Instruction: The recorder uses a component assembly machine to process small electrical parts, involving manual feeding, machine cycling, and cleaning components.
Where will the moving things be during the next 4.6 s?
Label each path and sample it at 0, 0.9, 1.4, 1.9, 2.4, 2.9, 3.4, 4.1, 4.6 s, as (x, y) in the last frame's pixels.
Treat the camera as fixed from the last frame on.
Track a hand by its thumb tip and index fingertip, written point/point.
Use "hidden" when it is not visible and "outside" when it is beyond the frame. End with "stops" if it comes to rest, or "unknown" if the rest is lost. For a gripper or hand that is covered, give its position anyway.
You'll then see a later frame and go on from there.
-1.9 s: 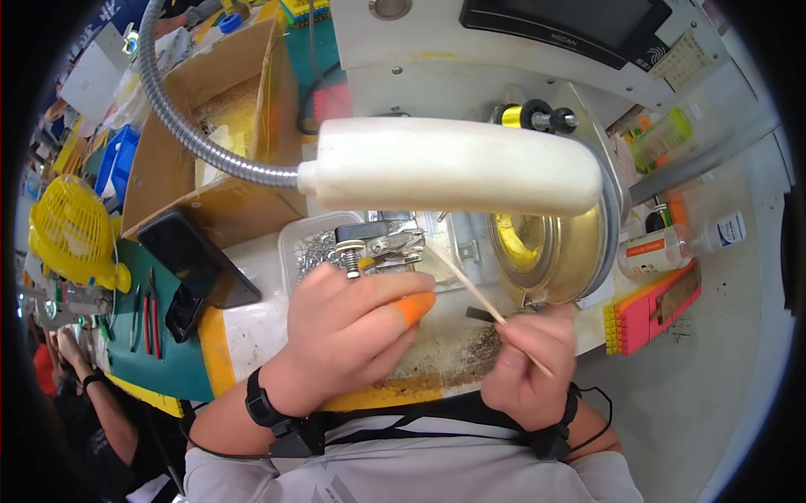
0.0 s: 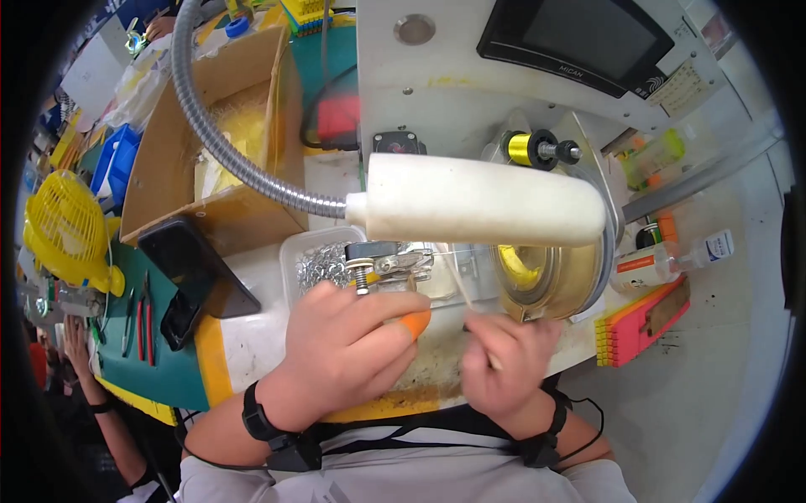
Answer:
left hand: (397, 335)/(410, 329) (400, 331)/(412, 326) (397, 332)/(409, 326) (397, 334)/(401, 333) (304, 236)/(315, 220) (308, 267)/(303, 247) (331, 323)/(348, 314) (358, 339)/(381, 336) (352, 340)/(380, 336)
right hand: (471, 348)/(473, 324) (579, 305)/(600, 265) (537, 341)/(547, 320) (528, 341)/(530, 328) (524, 341)/(525, 332) (510, 347)/(510, 337) (496, 339)/(508, 326) (525, 323)/(533, 318) (520, 327)/(532, 311)

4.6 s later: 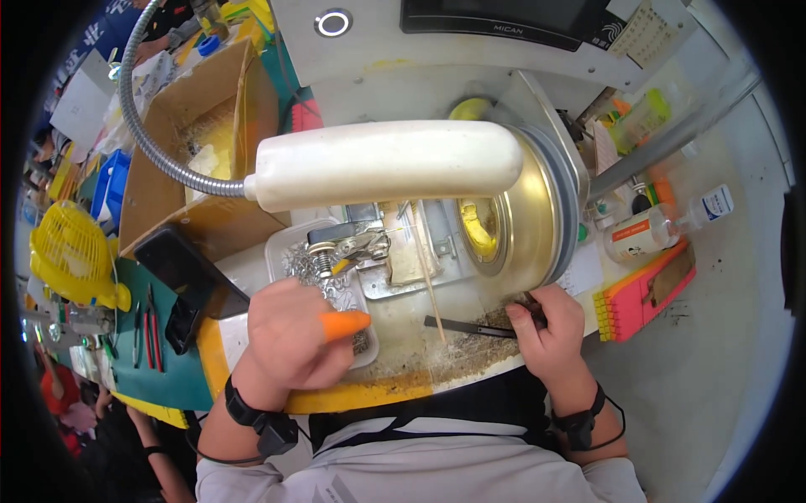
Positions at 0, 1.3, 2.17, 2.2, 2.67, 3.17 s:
metal thread snips: (531, 309) hidden (409, 274) (409, 274) (410, 270) (476, 366)
left hand: (336, 326)/(358, 320) (371, 240)/(343, 273) (389, 239)/(366, 279) (389, 239)/(367, 279) (385, 242)/(371, 280) (267, 175)/(297, 133)
right hand: (512, 305)/(523, 287) (524, 304)/(523, 296) (417, 266)/(447, 270) (417, 264)/(445, 270) (420, 266)/(447, 279) (444, 343)/(469, 324)

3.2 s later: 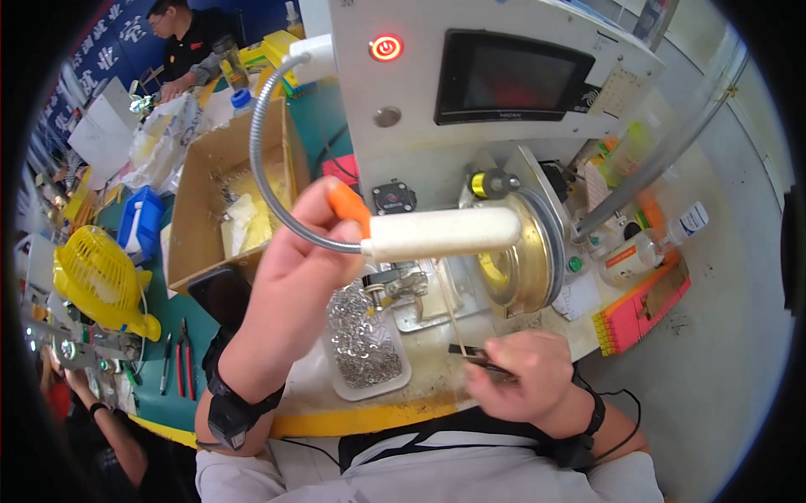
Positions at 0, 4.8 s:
metal thread snips: (496, 366) (526, 330)
left hand: (340, 232)/(357, 200) (379, 349)/(408, 333)

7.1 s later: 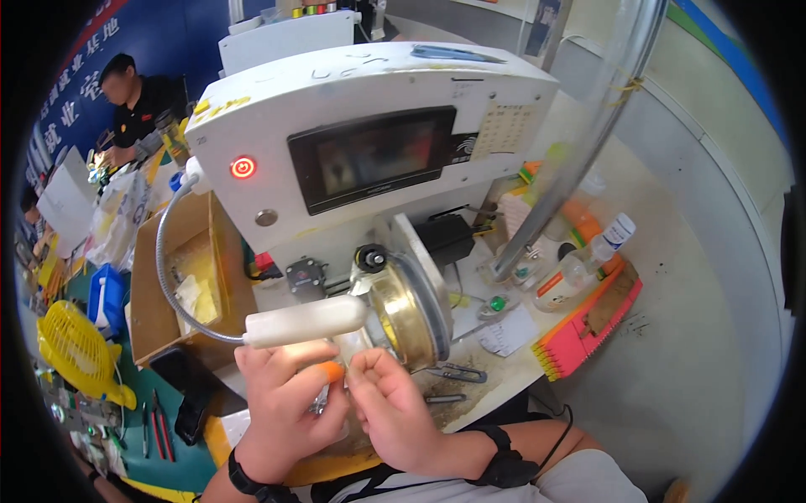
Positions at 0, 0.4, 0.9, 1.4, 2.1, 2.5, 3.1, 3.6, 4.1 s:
small white glue bottle: (613, 235) (613, 235) (629, 241) (477, 395) (389, 404) (385, 402) (467, 412) (683, 232) (609, 241)
small metal hook with line: (345, 373) (356, 375) (361, 373) (366, 371) (381, 381) (382, 379) (383, 377) (372, 359) hidden
left hand: (334, 386)/(337, 379) (340, 392)/(342, 390) (354, 387)/(350, 397) (354, 389)/(350, 406) (364, 417)/(362, 416) (367, 417)/(365, 413) (370, 415)/(364, 411) (357, 404)/(347, 406) (360, 396)/(351, 400)
right hand: (355, 376)/(350, 375) (603, 309)/(611, 295) (646, 237)/(642, 221) (536, 433)/(523, 372) (422, 444)/(458, 396) (422, 444)/(451, 394) (507, 456)/(534, 394) (700, 233)/(688, 227) (571, 309)/(582, 293)

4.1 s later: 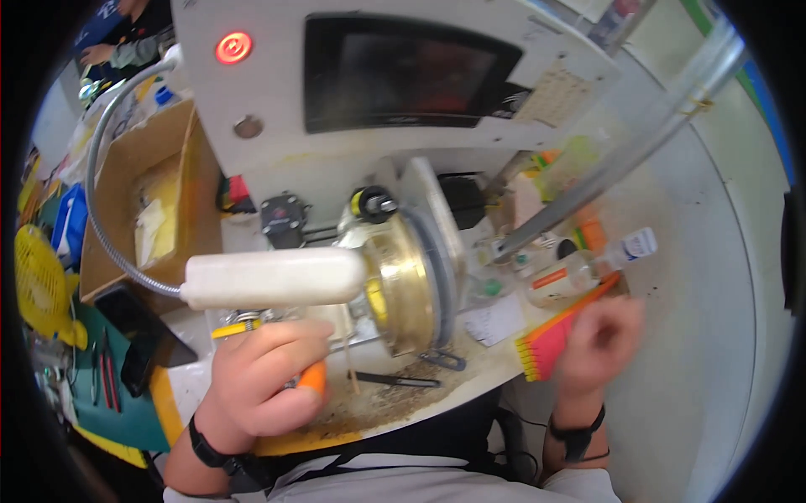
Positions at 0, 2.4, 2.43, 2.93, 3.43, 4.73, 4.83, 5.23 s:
flat black blade tool: (397, 380) (360, 386) (363, 387) (395, 383) (404, 378) (410, 362) stops
small metal hook with line: hidden (346, 344) (347, 345) (341, 342) (346, 345) hidden hidden (477, 383)
left hand: (325, 373)/(315, 379) (335, 395)/(321, 396) (336, 394)/(321, 394) (340, 383)/(321, 386) (342, 389)/(324, 391) (344, 303)/(351, 285) (339, 307)/(346, 292) (390, 407)/(394, 377)
right hand: (576, 312)/(592, 297) (336, 412)/(373, 351) (334, 413)/(371, 353) (333, 403)/(356, 362) (338, 396)/(368, 360) (408, 286)/(403, 272) (422, 281)/(419, 272) (489, 384)/(498, 376)

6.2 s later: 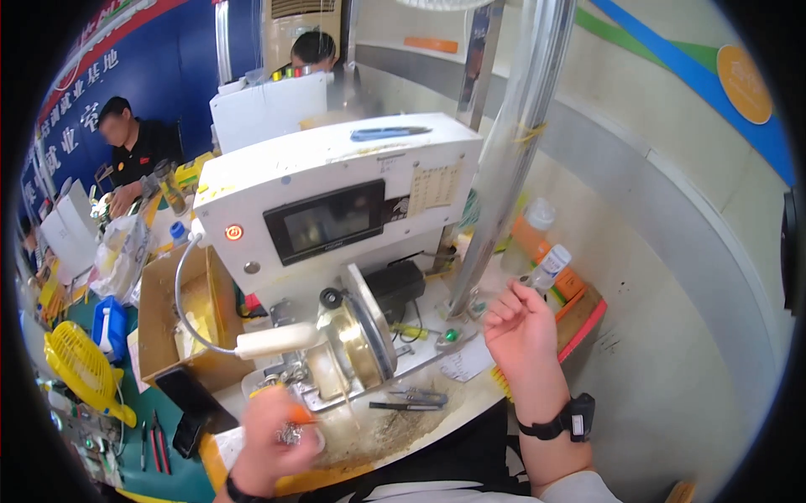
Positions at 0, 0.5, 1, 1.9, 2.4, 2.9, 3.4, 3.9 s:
small metal hook with line: (542, 134) (572, 25) (553, 172) (413, 477) (444, 469) (472, 456) (591, 339) (572, 336)
left hand: (309, 427)/(302, 422) (139, 407)/(144, 399) (257, 447)/(248, 442) (403, 486)/(395, 480) (422, 483)/(436, 478) (451, 459)/(465, 453) (554, 380)/(566, 349) (574, 358)/(583, 326)
right hand: (518, 280)/(514, 281) (584, 26)/(570, 32) (540, 306)/(535, 291) (427, 474)/(426, 469) (463, 472)/(457, 463) (483, 455)/(477, 456) (596, 344)/(592, 346) (578, 337)/(574, 337)

